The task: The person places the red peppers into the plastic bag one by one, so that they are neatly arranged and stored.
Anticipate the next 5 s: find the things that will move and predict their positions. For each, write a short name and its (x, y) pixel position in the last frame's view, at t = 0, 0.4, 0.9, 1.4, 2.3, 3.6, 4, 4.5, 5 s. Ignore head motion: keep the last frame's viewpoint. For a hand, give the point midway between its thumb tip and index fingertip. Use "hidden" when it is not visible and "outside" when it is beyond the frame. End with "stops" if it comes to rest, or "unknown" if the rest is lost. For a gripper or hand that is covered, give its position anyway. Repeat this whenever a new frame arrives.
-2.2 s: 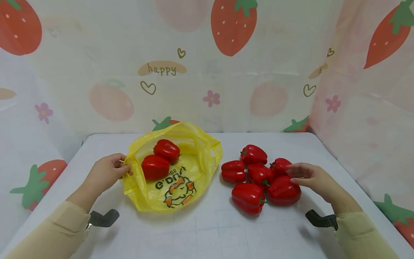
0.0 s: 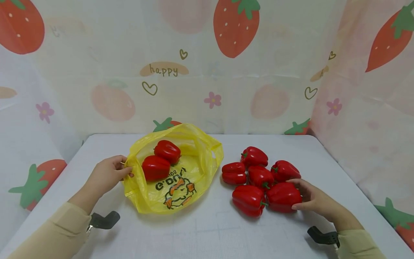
red bell pepper: (284, 197) (285, 198) (289, 187) (272, 170) (224, 154) (171, 161) (162, 167) (158, 172) (155, 176)
right hand: (280, 189) (282, 189) (286, 180) (270, 163) (225, 148) (175, 154) (167, 159) (164, 165) (159, 169)

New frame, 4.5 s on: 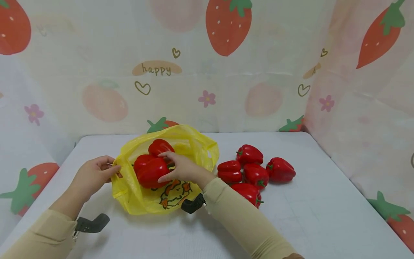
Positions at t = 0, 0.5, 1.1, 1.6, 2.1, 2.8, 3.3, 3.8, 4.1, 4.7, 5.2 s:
red bell pepper: (153, 173) (150, 176) (146, 178) (145, 181) stops
right hand: (159, 165) (154, 169) (148, 172) (151, 174) (154, 173) (158, 171) (171, 162) (193, 154) (209, 152) (235, 158) (247, 169)

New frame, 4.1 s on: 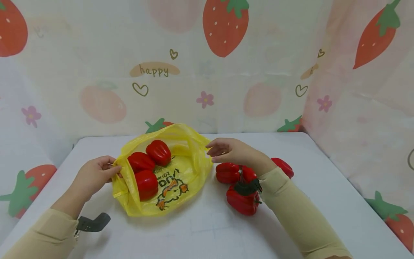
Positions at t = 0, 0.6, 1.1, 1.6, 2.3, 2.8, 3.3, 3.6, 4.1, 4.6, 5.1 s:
red bell pepper: (243, 200) (243, 200) (243, 200) (243, 200) (239, 202) (237, 203) (236, 201) (237, 201) (237, 200) (236, 193) (233, 181)
right hand: (207, 153) (233, 158) (245, 169) (247, 181) (239, 192) (239, 193) (240, 190) (238, 190) (237, 190) (238, 185) (235, 175)

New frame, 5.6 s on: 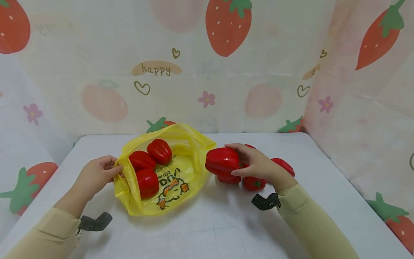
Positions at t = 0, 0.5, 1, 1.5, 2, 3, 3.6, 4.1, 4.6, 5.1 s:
red bell pepper: (223, 163) (203, 151) (182, 151) (169, 157) (166, 163) (166, 166) stops
right hand: (224, 158) (205, 148) (185, 147) (175, 154) (171, 159) (171, 162) (170, 163) (173, 158) (184, 148) (205, 144)

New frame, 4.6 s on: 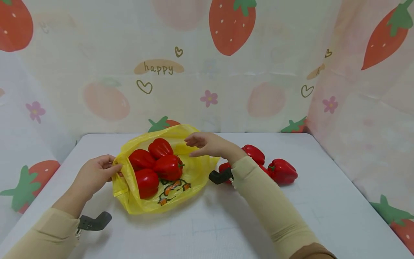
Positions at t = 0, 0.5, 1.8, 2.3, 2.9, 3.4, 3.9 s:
red bell pepper: (225, 170) (225, 170) (225, 170) (232, 174) (229, 175) (229, 177) (227, 179)
right hand: (187, 148) (208, 143) (230, 162) (230, 162) (229, 165) (226, 169) (225, 170)

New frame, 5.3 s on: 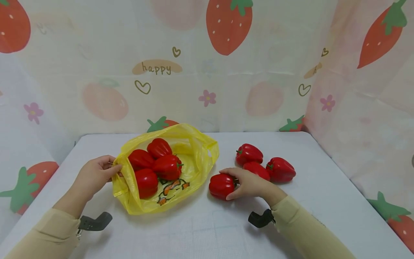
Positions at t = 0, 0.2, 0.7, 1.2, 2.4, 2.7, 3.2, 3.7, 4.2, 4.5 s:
red bell pepper: (222, 186) (222, 186) (224, 183) (223, 170) (190, 148) (185, 145) (179, 141) (179, 143) (180, 150) (181, 153)
right hand: (220, 181) (219, 181) (222, 179) (221, 166) (190, 145) (184, 142) (178, 139) (178, 142) (180, 149) (181, 151)

